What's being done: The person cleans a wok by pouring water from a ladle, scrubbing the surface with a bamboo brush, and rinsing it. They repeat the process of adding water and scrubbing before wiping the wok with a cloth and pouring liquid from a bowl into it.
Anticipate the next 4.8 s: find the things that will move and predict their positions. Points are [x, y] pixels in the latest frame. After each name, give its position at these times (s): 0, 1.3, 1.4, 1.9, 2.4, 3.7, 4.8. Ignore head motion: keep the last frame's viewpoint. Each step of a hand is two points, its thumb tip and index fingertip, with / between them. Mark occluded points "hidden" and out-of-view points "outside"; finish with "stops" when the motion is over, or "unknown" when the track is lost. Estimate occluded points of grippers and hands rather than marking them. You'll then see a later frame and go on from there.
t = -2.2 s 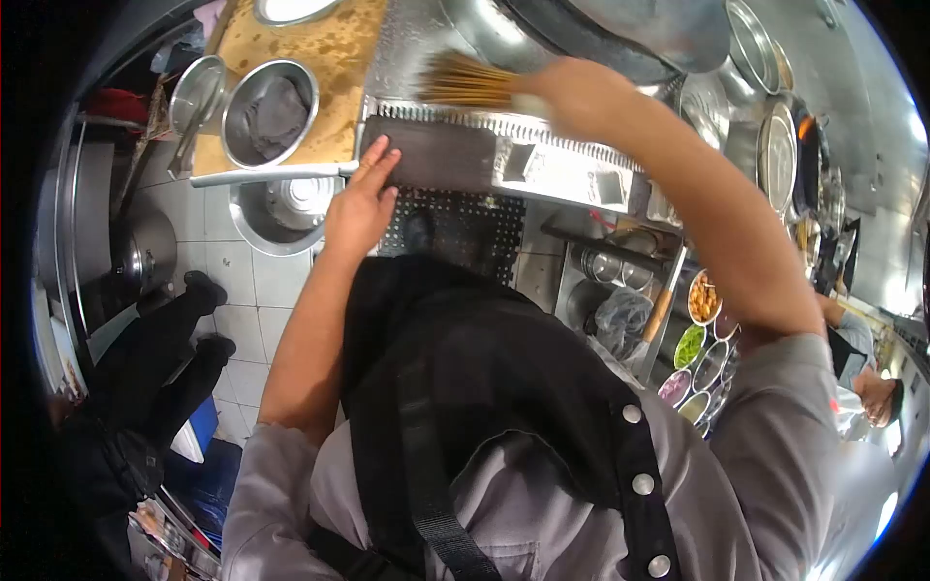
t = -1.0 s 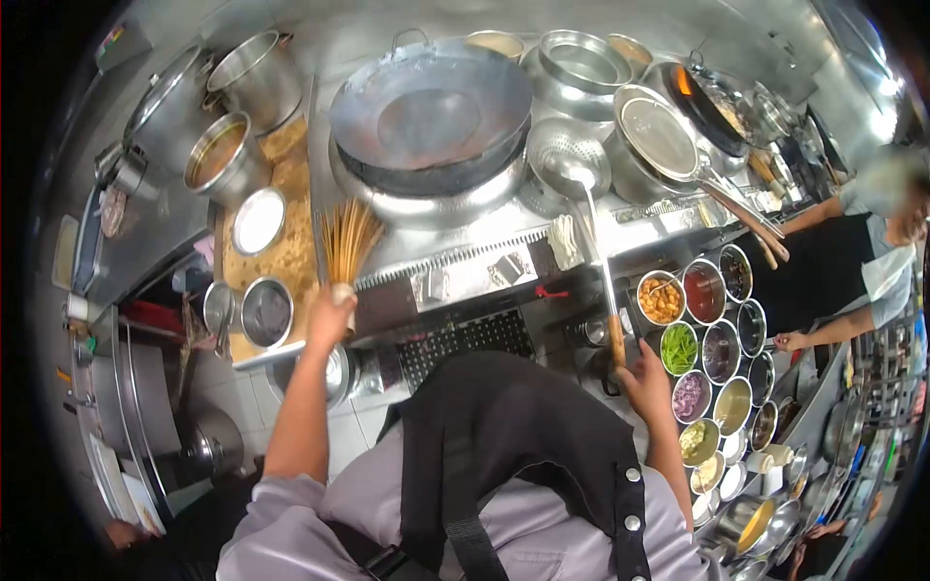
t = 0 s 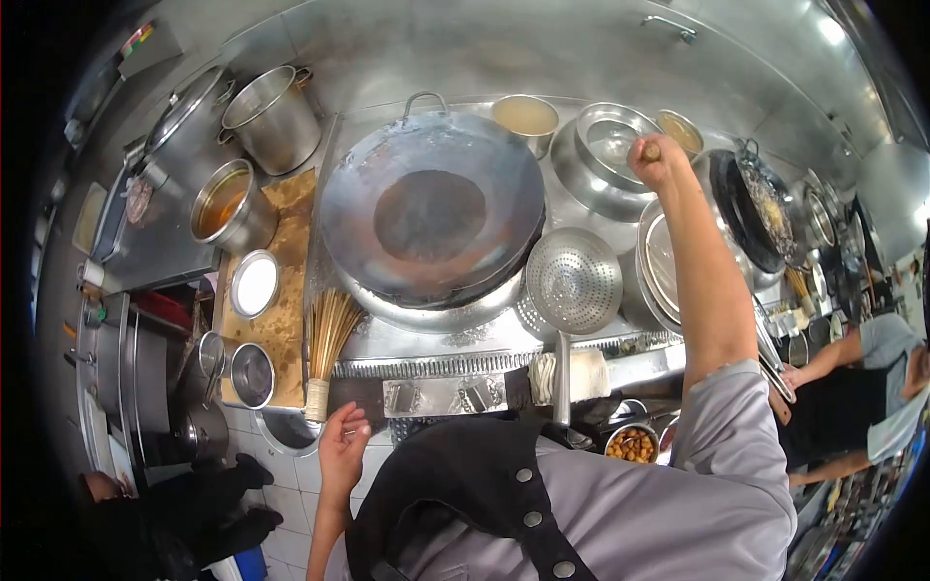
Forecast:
steel ladle with wooden handle: [634, 151] [561, 319] [512, 374] [421, 512] [433, 512] [642, 159] [652, 115]
left hand: [367, 426]/[353, 400] [342, 314]/[351, 298] [383, 289]/[392, 275] [430, 271]/[442, 264] [432, 293]/[433, 288] [333, 404]/[329, 394] [351, 411]/[346, 399]
right hand: [638, 133]/[642, 137] [654, 404]/[634, 405] [607, 474]/[570, 469] outside outside/[498, 579] [648, 149]/[654, 150] [648, 147]/[651, 147]

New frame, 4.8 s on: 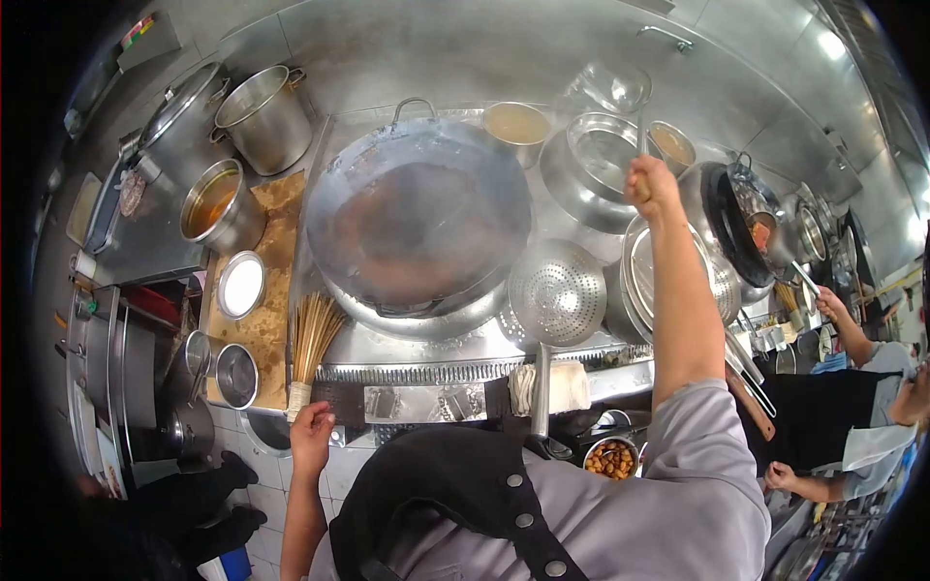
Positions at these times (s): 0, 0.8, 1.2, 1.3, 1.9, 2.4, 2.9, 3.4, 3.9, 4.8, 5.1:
bamboo wok brush: [310, 349] [310, 349] [310, 349] [310, 349] [310, 349] [310, 349] [310, 349] [310, 349] [310, 349] [297, 355] [406, 395]
steel ladle with wooden handle: [642, 128] [645, 221] [543, 358] [523, 382] [557, 187] [674, 77] [635, 187] [632, 209] [521, 365] [569, 378] [568, 377]
chrome swivel faucet: [667, 36] [667, 36] [667, 36] [667, 36] [667, 36] [669, 48] hidden hidden hidden [680, 51] [680, 51]
left hand: [332, 416]/[326, 404] [409, 251]/[413, 245] [458, 273]/[459, 272] [424, 299]/[417, 296] [341, 335]/[338, 331] [330, 396]/[326, 389] [335, 360]/[331, 350] [422, 231]/[425, 228] [434, 303]/[423, 304] [310, 388]/[299, 366] [373, 432]/[380, 391]
right hand: [636, 160]/[639, 160] [706, 308]/[696, 309] [588, 534]/[562, 537] [547, 571]/[521, 557] [522, 365]/[558, 293] [696, 99]/[693, 99] [646, 184]/[650, 189] [698, 308]/[691, 315] [553, 525]/[529, 515] [537, 481]/[560, 452] [411, 475]/[419, 410]

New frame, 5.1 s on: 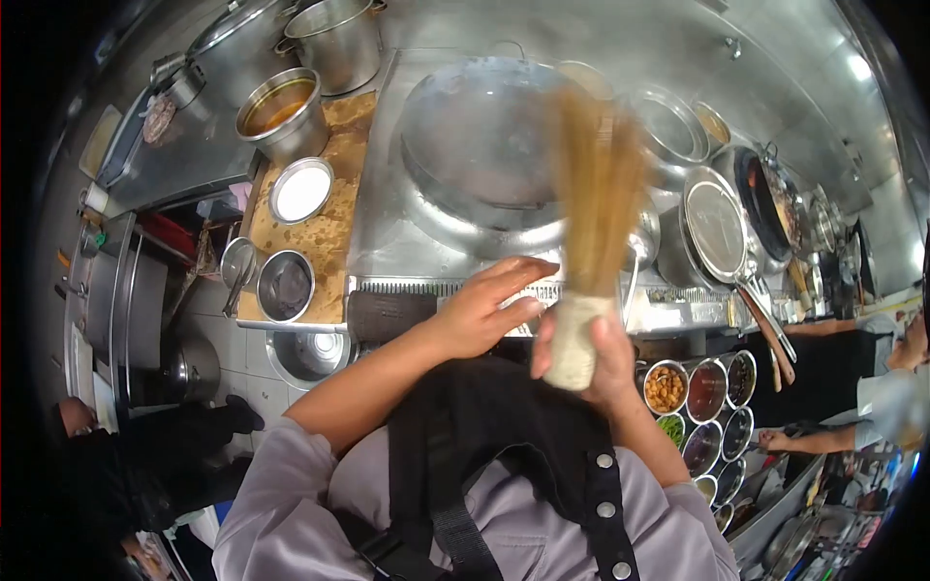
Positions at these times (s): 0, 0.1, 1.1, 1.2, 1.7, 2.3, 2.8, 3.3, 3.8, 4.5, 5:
bamboo wok brush: [590, 240] [662, 174] [478, 82] [473, 89] [497, 161] [573, 106] [602, 119] [587, 99] [591, 100] [515, 87] [567, 118]
dark gray cloth: [288, 285] [288, 285] [288, 285] [288, 285] [288, 285] [288, 285] [287, 277] [275, 263] [455, 253] [494, 212] [484, 209]
left hand: [531, 292]/[538, 251] [541, 237]/[541, 204] [514, 217]/[524, 197] [511, 210]/[523, 193] [433, 258]/[430, 243] [387, 310]/[379, 301] [296, 279]/[271, 269] [287, 267]/[266, 243] [431, 225]/[448, 207] [498, 187]/[492, 188] [486, 183]/[483, 182]
right hand: [601, 314]/[582, 267] [636, 268]/[667, 206] [493, 107]/[498, 99] [488, 122]/[492, 112] [534, 172]/[526, 160] [591, 122]/[591, 118] [591, 157]/[589, 152] [604, 134]/[610, 135] [611, 124]/[606, 107] [521, 119]/[520, 99] [590, 132]/[586, 125]

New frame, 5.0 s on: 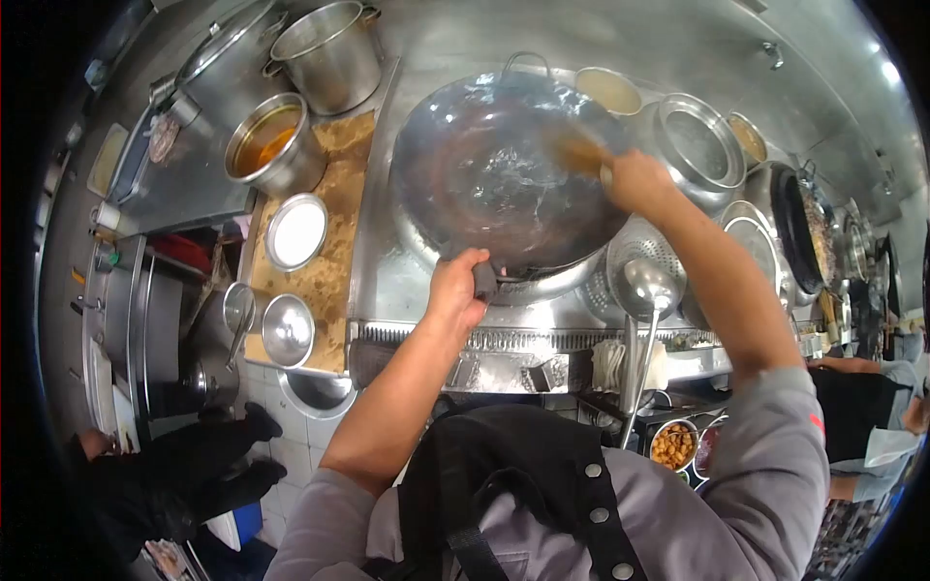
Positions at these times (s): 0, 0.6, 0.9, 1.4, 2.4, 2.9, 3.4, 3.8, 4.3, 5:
bamboo wok brush: [584, 157] [456, 119] [450, 117] [584, 118] [498, 179] [461, 148] [623, 140] [646, 148] [544, 214] [631, 271]
dark gray cloth: [481, 277] [479, 277] [477, 277] [480, 278] [479, 274] [479, 278] [479, 275] [477, 274] [478, 273] [424, 277]
left hand: [483, 246]/[481, 242] [482, 248]/[480, 244] [483, 245]/[482, 241] [482, 244]/[479, 240] [483, 244]/[478, 240] [480, 247]/[480, 249] [486, 245]/[479, 243] [480, 244]/[475, 244] [483, 245]/[478, 241] [432, 253]/[425, 231]
right hand: [611, 174]/[608, 162] [466, 150]/[468, 151] [463, 150]/[469, 147] [611, 150]/[606, 125] [519, 209]/[519, 196] [480, 178]/[484, 172] [652, 179]/[649, 172] [650, 193]/[643, 184] [582, 244]/[576, 231] [644, 324]/[627, 288]

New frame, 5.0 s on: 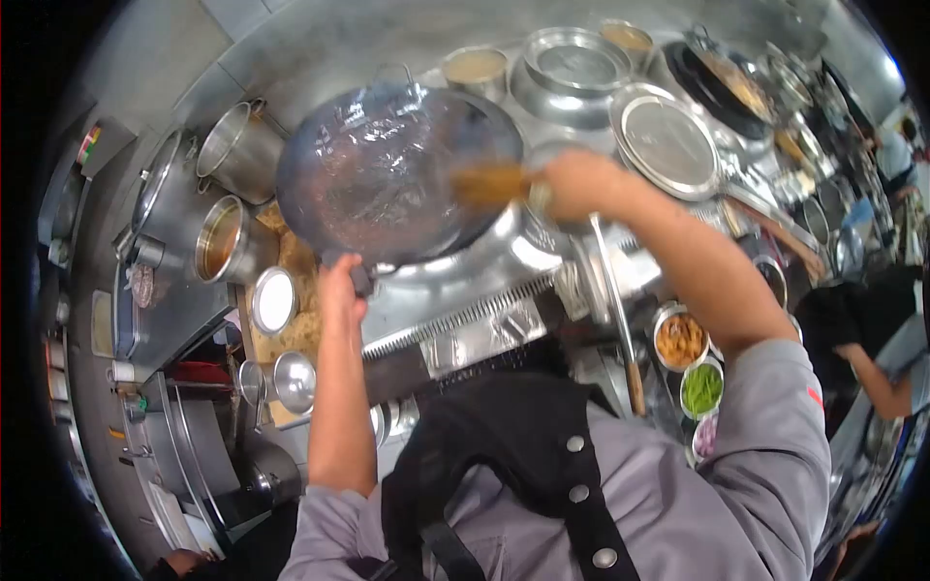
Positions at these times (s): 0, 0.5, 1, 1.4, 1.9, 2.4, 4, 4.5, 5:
bamboo wok brush: [501, 186] [427, 174] [452, 231] [527, 130] [331, 322] [357, 334] [368, 325] [347, 322] [301, 247]
steel ladle with wooden handle: [610, 288] [610, 288] [610, 288] [610, 288] [610, 288] [610, 288] [595, 77] [609, 81] [606, 229]
large dark wok: [400, 174] [419, 118] [436, 163] [398, 165] [408, 163] stops
dark gray cloth: [357, 277] [352, 225] [390, 316] [408, 265] [303, 367] [295, 390] stops
left hand: [357, 257]/[350, 245] [370, 232]/[326, 203] [418, 309]/[371, 287] [402, 241]/[398, 237] [312, 362]/[282, 358] [396, 372]/[381, 347] [397, 384]/[382, 373] [350, 359]/[336, 340] [304, 268]/[301, 260]
right hand: [537, 223]/[511, 203] [431, 237]/[455, 193] [467, 311]/[477, 250] [573, 192]/[564, 137] [383, 357]/[373, 313] [557, 346]/[567, 318] [597, 81]/[598, 82] [648, 77]/[648, 83] [660, 268]/[647, 282]

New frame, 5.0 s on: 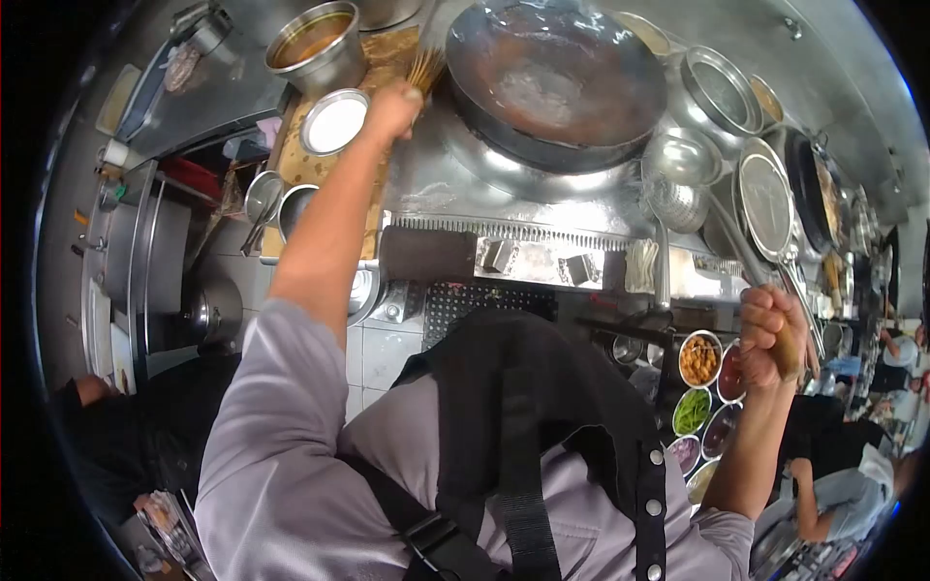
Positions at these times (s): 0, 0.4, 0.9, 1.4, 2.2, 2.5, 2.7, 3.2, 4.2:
bamboo wok brush: [418, 78] [484, 234] [424, 187] stops
steel ladle with wooden handle: [731, 235] [719, 259] [773, 186] [752, 116] [781, 163] [769, 220] [740, 249] [671, 284] [679, 274]
left hand: [416, 98]/[413, 91] [438, 256]/[447, 232] [419, 251]/[410, 225] [456, 294]/[451, 272] [504, 247]/[506, 228] [488, 254]/[493, 235] [469, 258]/[473, 239] [417, 255]/[421, 239] [564, 162]/[571, 146]
right hand: [782, 288]/[776, 292] [727, 336]/[729, 310] [755, 261]/[774, 238] [756, 113]/[759, 116] [811, 190]/[808, 195] [799, 272]/[795, 258] [739, 336]/[751, 301] [640, 372]/[666, 344] [655, 363]/[676, 346]

